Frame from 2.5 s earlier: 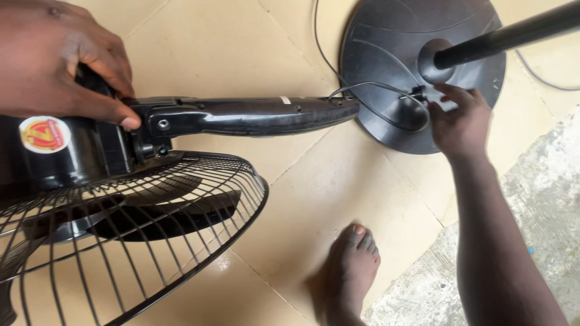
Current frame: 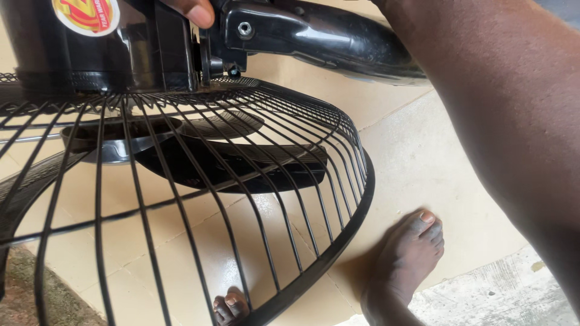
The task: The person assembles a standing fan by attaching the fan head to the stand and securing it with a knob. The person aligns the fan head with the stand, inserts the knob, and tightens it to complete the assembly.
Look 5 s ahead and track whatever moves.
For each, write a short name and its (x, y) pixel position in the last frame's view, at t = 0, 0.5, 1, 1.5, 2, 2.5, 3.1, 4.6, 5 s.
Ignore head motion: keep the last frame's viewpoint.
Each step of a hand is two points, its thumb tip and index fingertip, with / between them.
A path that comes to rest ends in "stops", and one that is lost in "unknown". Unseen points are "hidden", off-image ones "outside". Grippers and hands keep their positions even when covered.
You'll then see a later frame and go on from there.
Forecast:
black fan head with wire cage and neck: hidden (116, 90) (106, 105) (120, 94) (121, 94) (125, 116) (131, 154) (46, 36) (104, 50)
small black tightening knob: hidden hidden hidden hidden hidden outside (194, 25) (180, 37) (195, 41)
right hand: (237, 52)/(214, 28) (227, 51)/(207, 21) (228, 50)/(211, 15) (227, 50)/(213, 6) (234, 49)/outside (237, 58)/outside (235, 94)/(205, 19) (222, 99)/(219, 63) (231, 96)/(214, 51)

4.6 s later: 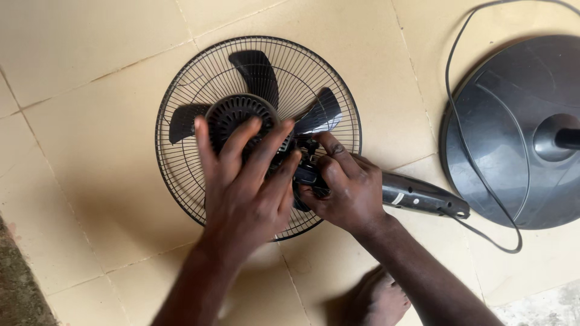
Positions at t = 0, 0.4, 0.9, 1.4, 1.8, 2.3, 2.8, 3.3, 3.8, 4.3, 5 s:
black fan head with wire cage and neck: (246, 122) (251, 130) (255, 139) (256, 144) (255, 145) (256, 148) stops
small black tightening knob: (309, 146) (314, 150) (308, 163) (315, 158) stops
left hand: (285, 183)/(286, 169) (310, 189)/(310, 181) (307, 182)/(309, 179) (307, 183)/(308, 183) (307, 183)/(309, 183) (307, 184)/(310, 184) stops
right hand: (307, 182)/(325, 167) (312, 182)/(324, 159) (326, 175)/(319, 155) (325, 160)/(316, 154) (323, 162)/(315, 157) (311, 163)/(320, 162) (312, 174)/(300, 154) (313, 163)/(310, 154) (321, 174)/(312, 159) (316, 170)/(309, 161) (319, 169)/(309, 153)

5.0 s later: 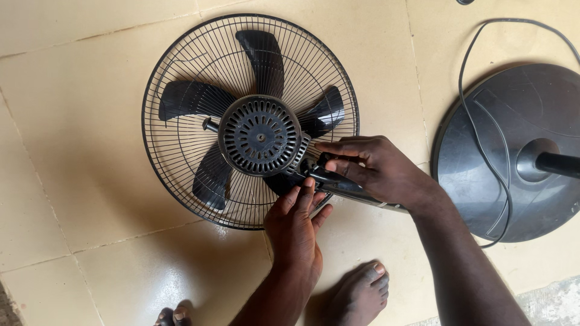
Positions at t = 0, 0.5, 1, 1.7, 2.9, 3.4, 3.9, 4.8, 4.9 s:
right hand: (327, 168)/(316, 148) (313, 155)/(331, 166) (329, 162)/(326, 155) (320, 164)/(329, 160) (318, 175)/(321, 164) (318, 181)/(315, 154) (316, 175)/(301, 148) (316, 171)/(306, 154) (313, 166)/(317, 158)

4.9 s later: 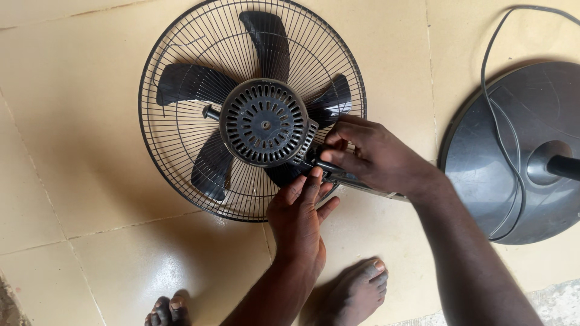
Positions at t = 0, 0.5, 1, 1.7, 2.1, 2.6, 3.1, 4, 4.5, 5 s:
right hand: (323, 158)/(327, 150) (330, 158)/(324, 146) (328, 163)/(311, 149) (326, 159)/(322, 147) (323, 149)/(336, 149) (324, 162)/(344, 161) (327, 161)/(322, 147) (329, 153)/(316, 144) (318, 149)/(323, 143) (318, 156)/(329, 153)

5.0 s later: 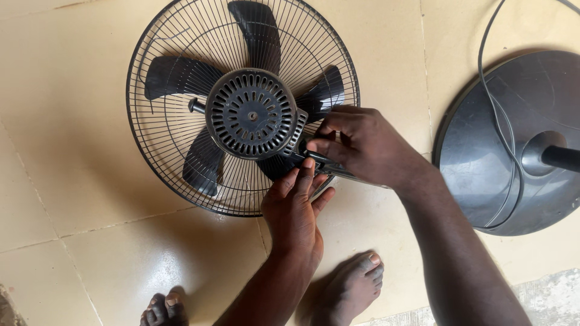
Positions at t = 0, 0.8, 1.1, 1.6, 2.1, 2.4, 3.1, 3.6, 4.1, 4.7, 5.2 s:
black fan head with wire cage and neck: (253, 116) (250, 114) (251, 116) (254, 118) (250, 113) (250, 117) (259, 123) (272, 121) (268, 121) (268, 124) (266, 128)
small black tightening knob: (314, 141) (315, 142) (317, 143) (317, 143) (315, 143) (313, 142) (321, 141) (329, 143) stops
left hand: (309, 165)/(309, 164) (309, 164)/(308, 164) (309, 165)/(309, 164) (310, 165)/(311, 165) (309, 162)/(309, 162) (309, 164)/(309, 164) (315, 168)/(315, 171) (316, 164)/(317, 167) (321, 165)/(320, 170) stops
right hand: (311, 146)/(323, 143) (321, 154)/(315, 133) (324, 144)/(315, 136) (325, 143)/(320, 136) (317, 156)/(302, 132) (319, 147)/(322, 139) (325, 155)/(317, 136) (334, 154)/(317, 139) (326, 139)/(322, 134) (338, 151)/(352, 142) (331, 151)/(320, 137)

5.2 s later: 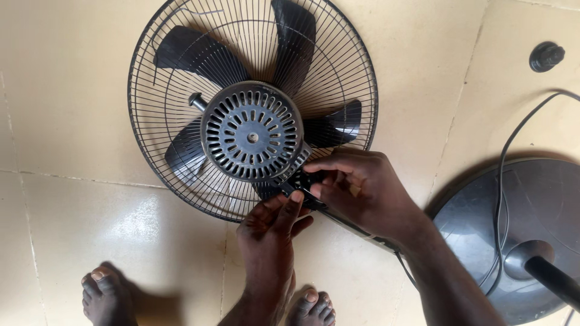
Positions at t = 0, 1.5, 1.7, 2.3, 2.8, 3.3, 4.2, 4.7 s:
black fan head with wire cage and neck: (253, 137) (261, 110) (264, 111) (262, 118) (260, 115) (260, 115) (265, 117) (269, 110)
small black tightening knob: (314, 177) (322, 146) (317, 146) (318, 151) (326, 148) (322, 150) (324, 150) (318, 152)
left hand: (296, 197)/(295, 199) (306, 177)/(306, 180) (309, 175)/(308, 176) (311, 175)/(308, 175) (307, 170)/(307, 171) stops
right hand: (312, 189)/(305, 170) (324, 139)/(319, 145) (321, 153)/(320, 140) (323, 154)/(318, 141) (322, 155)/(329, 146) (323, 136)/(331, 148) (318, 137)/(327, 145) (318, 164)/(337, 161)

